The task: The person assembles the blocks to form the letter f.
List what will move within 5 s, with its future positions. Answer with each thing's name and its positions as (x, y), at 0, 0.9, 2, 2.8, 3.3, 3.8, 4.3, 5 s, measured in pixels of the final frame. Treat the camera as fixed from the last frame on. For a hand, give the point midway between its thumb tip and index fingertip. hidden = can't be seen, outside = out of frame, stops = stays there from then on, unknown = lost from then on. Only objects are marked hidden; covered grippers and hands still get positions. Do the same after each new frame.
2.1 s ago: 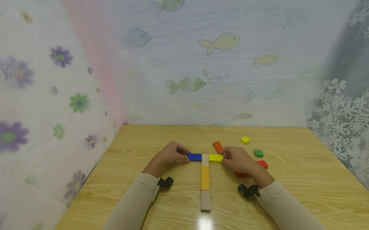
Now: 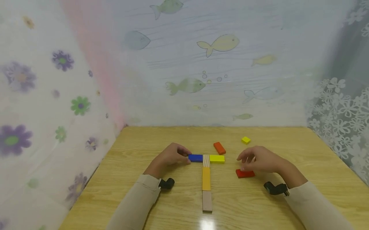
long red block: (245, 174) (243, 172) (237, 164) (226, 152) (217, 145) (214, 145) (210, 147) (206, 146)
right hand: (237, 164) (237, 169) (236, 165) (226, 153) (217, 146) (213, 146) (209, 148) (205, 146)

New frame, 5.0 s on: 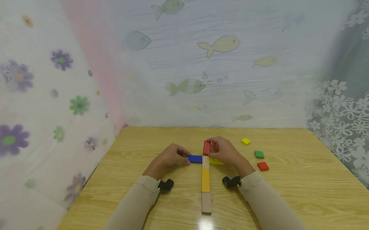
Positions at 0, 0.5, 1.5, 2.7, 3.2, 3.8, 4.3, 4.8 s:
right hand: (205, 148) (205, 149) (205, 150) (205, 152) (208, 148) (215, 148) (218, 146) (220, 148)

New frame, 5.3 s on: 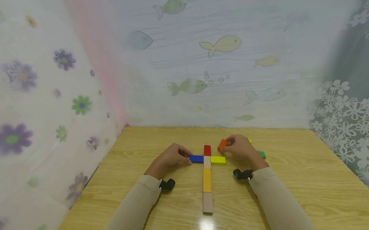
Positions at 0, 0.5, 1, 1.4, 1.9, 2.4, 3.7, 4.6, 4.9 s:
long red-orange block: (223, 145) (218, 141) (214, 139) (214, 141) stops
right hand: (221, 146) (217, 143) (213, 144) (213, 143) (213, 145) (214, 143) (215, 141) (223, 137) (232, 137)

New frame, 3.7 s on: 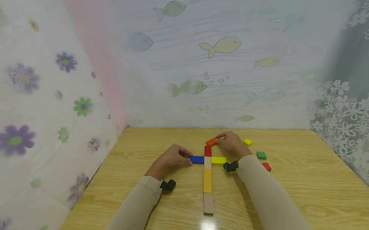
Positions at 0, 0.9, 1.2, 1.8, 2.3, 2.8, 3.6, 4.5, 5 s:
small yellow square block: (248, 142) (248, 142) (248, 142) (248, 142) (248, 142) (247, 142) (245, 142) (231, 140) (227, 140)
right hand: (214, 140) (222, 136) (231, 136) (244, 140) (247, 144) (247, 143) (246, 143) (232, 141) (228, 142)

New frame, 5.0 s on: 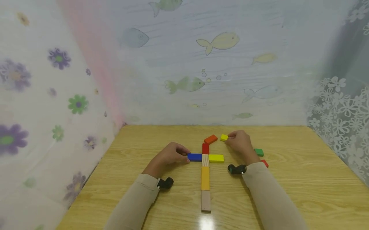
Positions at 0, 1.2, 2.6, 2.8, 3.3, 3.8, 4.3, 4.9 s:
right hand: (225, 139) (222, 139) (226, 138) (227, 138) (231, 138) (237, 140) (246, 140) (252, 141)

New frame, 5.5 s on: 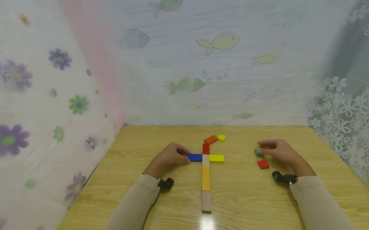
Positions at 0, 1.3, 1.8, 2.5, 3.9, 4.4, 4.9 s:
small green square block: (259, 153) (259, 152) (259, 152) (258, 151) (260, 149) (252, 144) (242, 140)
right hand: (255, 147) (255, 150) (255, 151) (255, 151) (257, 148) (249, 144) (240, 140)

